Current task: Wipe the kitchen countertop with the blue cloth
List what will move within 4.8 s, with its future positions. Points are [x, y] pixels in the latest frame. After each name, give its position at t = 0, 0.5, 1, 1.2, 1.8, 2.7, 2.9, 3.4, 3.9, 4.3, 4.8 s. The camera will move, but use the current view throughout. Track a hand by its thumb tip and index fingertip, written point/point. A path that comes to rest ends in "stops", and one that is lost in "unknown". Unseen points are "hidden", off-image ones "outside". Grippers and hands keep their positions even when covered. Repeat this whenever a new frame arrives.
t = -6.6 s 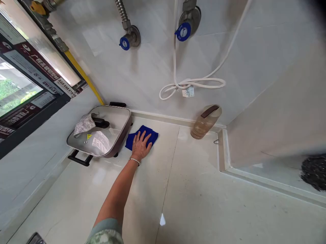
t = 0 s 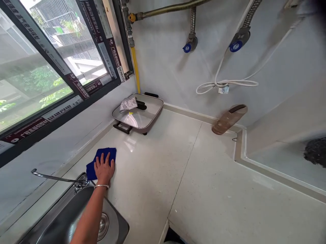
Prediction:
blue cloth: [102, 163] [125, 152] [203, 165] [244, 199] [253, 212] outside outside outside [260, 191] [217, 168] [213, 144]
left hand: [112, 160]/[108, 154] [136, 151]/[131, 144] [217, 180]/[217, 166] [258, 226]/[264, 206] [202, 177]/[207, 167] [204, 178]/[207, 167] [205, 178]/[207, 167] [205, 177]/[209, 166] [204, 177]/[211, 166] [205, 176]/[207, 162] [204, 178]/[208, 163]

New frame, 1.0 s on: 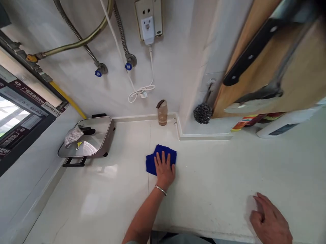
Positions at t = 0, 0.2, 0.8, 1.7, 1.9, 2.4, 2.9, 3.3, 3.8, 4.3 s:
blue cloth: [161, 159] [193, 169] [200, 176] [220, 194] [262, 207] [265, 169] [202, 156] [171, 156] [164, 138] [167, 153]
left hand: [174, 166]/[170, 154] [206, 184]/[203, 167] [164, 170]/[164, 159] [166, 169]/[164, 159] [166, 169]/[164, 159] [166, 169]/[164, 158] [165, 169]/[165, 157] [165, 168]/[160, 156] [165, 170]/[162, 157] [162, 167]/[157, 155]
right hand: [255, 213]/[257, 195] [255, 212]/[256, 195] [255, 211]/[255, 195] [212, 199]/[206, 183] [248, 210]/[241, 191] [249, 164]/[252, 156] [196, 157]/[196, 147] [169, 166]/[160, 156] [161, 144]/[156, 134] [161, 161]/[158, 149]

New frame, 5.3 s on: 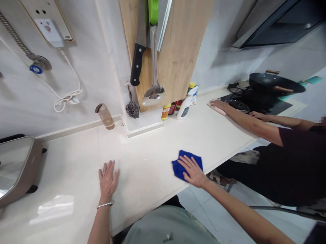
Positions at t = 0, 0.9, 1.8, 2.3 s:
blue cloth: [187, 167] [161, 175] [93, 185] [98, 159]
left hand: [116, 170]/[114, 162] [70, 232]/[75, 221] outside/[82, 235] outside/[84, 236]
right hand: [184, 173]/[178, 161] [157, 182]/[151, 170] [94, 197]/[81, 190] [94, 167]/[87, 161]

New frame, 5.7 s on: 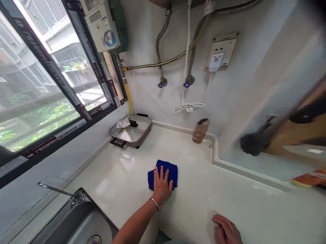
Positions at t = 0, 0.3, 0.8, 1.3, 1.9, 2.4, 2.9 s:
blue cloth: [163, 176] [205, 195] [227, 223] [183, 202] [196, 173] [196, 150] [198, 156]
left hand: [171, 181]/[168, 169] [214, 211]/[215, 193] outside/[242, 232] [184, 214]/[195, 204] [201, 180]/[204, 170] [204, 154]/[201, 146] [206, 161]/[204, 152]
right hand: [218, 226]/[213, 221] [235, 232]/[233, 218] [237, 235]/[236, 220] outside outside unknown

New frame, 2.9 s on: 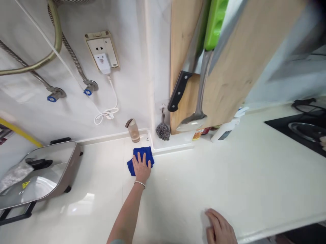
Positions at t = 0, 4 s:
blue cloth: [141, 161] [132, 215]
left hand: [148, 161]/[144, 154] [138, 224]/[139, 207]

